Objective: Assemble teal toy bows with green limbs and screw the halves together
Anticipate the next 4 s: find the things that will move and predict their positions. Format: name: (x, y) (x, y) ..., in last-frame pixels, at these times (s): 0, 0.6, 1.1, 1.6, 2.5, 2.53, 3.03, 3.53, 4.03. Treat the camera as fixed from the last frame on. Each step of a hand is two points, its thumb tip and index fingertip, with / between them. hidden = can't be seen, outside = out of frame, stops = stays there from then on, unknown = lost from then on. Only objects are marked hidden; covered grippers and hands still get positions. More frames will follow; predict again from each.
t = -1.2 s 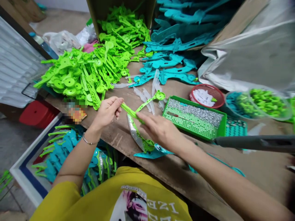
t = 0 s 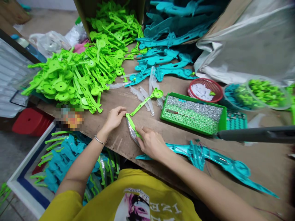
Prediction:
green limb cover half: (135, 128) (138, 134) (138, 136) (139, 133) (140, 129) (140, 129) (144, 130) stops
clear plastic blade insert: (132, 132) (132, 132) (132, 132) (140, 139) (144, 133) (145, 133) (150, 133) (153, 137) (154, 133)
grey electric screwdriver: (257, 134) (257, 134) (257, 134) (257, 134) (257, 134) (257, 134) (257, 134) (257, 134) outside
left hand: (126, 113)/(127, 110) (129, 116)/(126, 110) (131, 114)/(128, 115) (137, 127)/(133, 125) (154, 141)/(146, 135) (155, 141)/(146, 135) (158, 140)/(150, 134) (152, 130)/(142, 127) (153, 132)/(141, 126)
right hand: (138, 137)/(135, 128) (131, 132)/(131, 125) (128, 129)/(131, 132) (129, 128)/(134, 130) (155, 148)/(157, 146) (156, 148)/(157, 146) (162, 147)/(159, 144) (239, 140)/outside (248, 119)/(253, 104)

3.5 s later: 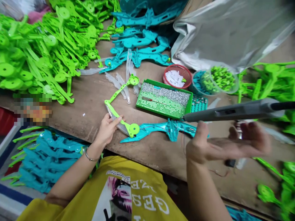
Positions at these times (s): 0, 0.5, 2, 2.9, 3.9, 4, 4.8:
green limb cover half: (120, 120) (121, 119) (118, 122) (118, 120) (119, 120) (118, 120) (115, 119)
clear plastic blade insert: (118, 125) (119, 121) (109, 124) (111, 121) (113, 120) (112, 121) (109, 120)
grey electric screwdriver: (230, 112) (247, 97) (174, 137) hidden (186, 94) (194, 97) (192, 94)
left hand: (123, 118)/(116, 116) (125, 120)/(116, 115) (123, 121)/(117, 116) (123, 120)/(117, 116) (126, 124)/(117, 116) stops
right hand: (192, 120)/(246, 115) (198, 100)/(203, 87) (137, 132)/(143, 127) unknown

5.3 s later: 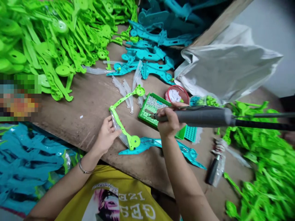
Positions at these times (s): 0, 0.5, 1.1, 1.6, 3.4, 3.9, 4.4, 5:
green limb cover half: (123, 128) (124, 127) (124, 136) (122, 136) (103, 112) stops
clear plastic blade insert: (118, 130) (121, 131) (122, 140) (120, 141) (96, 114) stops
teal bow body with wires: (160, 143) (160, 143) (160, 143) (160, 143) (160, 143) (160, 143) (160, 143) (148, 144)
grey electric screwdriver: (196, 117) (185, 114) (159, 114) (134, 105) (233, 144) stops
green limb half with round hub: (235, 187) (235, 187) (235, 187) (235, 187) (235, 187) (240, 184) (216, 170) (187, 153)
left hand: (124, 130)/(116, 118) (119, 114)/(114, 104) (121, 123)/(117, 116) (120, 121)/(117, 117) unknown
right hand: (166, 109)/(173, 106) (161, 107)/(167, 107) (129, 109)/(128, 116) (109, 109)/(113, 109) (230, 171)/(226, 160) (242, 186)/(237, 176) unknown

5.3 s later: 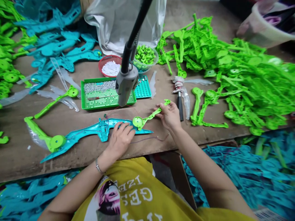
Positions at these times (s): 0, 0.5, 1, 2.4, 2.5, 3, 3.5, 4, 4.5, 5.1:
teal bow body with wires: (103, 129) (105, 130) (101, 131) (100, 135) (101, 135) (100, 132) (96, 134) (97, 134) (95, 135) (99, 133)
green limb half with round hub: (152, 115) (150, 114) (148, 116) (147, 117) stops
left hand: (132, 132)/(135, 132) (132, 134)/(136, 132) (128, 127)/(129, 123) (107, 124)/(110, 122) (109, 128)/(111, 127) (121, 135)/(117, 122) (109, 147)/(93, 120) (105, 151)/(103, 146) (66, 144)/(62, 135) (108, 135)/(112, 124)
right hand: (160, 103)/(167, 102) (153, 102)/(158, 99) (138, 113)/(137, 108) (131, 135)/(130, 129) (134, 142)/(133, 138) (132, 136)/(128, 132) (112, 141)/(106, 140) (117, 140)/(113, 135) (110, 133)/(105, 132) (114, 126)/(112, 125)

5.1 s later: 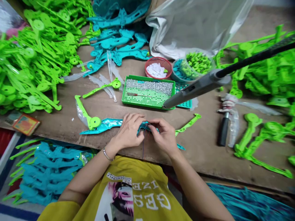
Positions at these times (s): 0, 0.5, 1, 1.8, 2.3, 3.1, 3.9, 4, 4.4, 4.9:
teal bow body with wires: (136, 126) (136, 125) (134, 124) (122, 129) stops
green limb half with round hub: (185, 127) (185, 127) (185, 127) (188, 128) (177, 129) (179, 126) (178, 135) (178, 135) (173, 137) (166, 140)
left hand: (141, 131)/(148, 122) (143, 124)/(143, 124) (141, 128)/(142, 120) (182, 144)/(193, 134) (168, 124)/(170, 120) (182, 152)/(183, 137) (176, 149)/(174, 151) (174, 149)/(173, 151) (173, 148)/(171, 150) (170, 157)/(166, 144)
right hand: (150, 125)/(148, 123) (165, 132)/(165, 132) (150, 160)/(152, 161) (197, 149)/(195, 143) (196, 155)/(190, 149) (200, 146)/(192, 141) (184, 149)/(178, 146) (183, 150)/(178, 146) (179, 146)/(176, 139) (174, 140)/(173, 136)

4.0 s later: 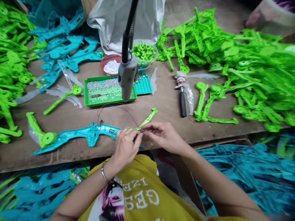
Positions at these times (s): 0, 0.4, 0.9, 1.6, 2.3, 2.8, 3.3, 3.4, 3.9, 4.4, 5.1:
green limb half with round hub: (146, 121) (141, 124) (138, 129) (140, 128) (140, 128) (142, 126) (144, 124) (144, 123) (144, 123) (145, 121) (145, 120)
left hand: (141, 134)/(141, 137) (139, 134)/(140, 137) (140, 143)/(135, 132) (140, 139)/(140, 131) (141, 140)/(142, 129) (141, 139)/(142, 129) (143, 127)/(139, 120) (140, 126)/(137, 124) (141, 134)/(139, 127) (138, 133)/(141, 126) (137, 135)/(142, 125)
right hand: (144, 133)/(141, 130) (139, 131)/(138, 125) (140, 127)/(139, 124) (142, 125)/(138, 125) (143, 124)/(139, 124) (146, 124)/(139, 123) (143, 127)/(140, 125) (141, 127)/(139, 125) (143, 128)/(139, 129) (148, 128)/(146, 126) (147, 121)/(149, 122)

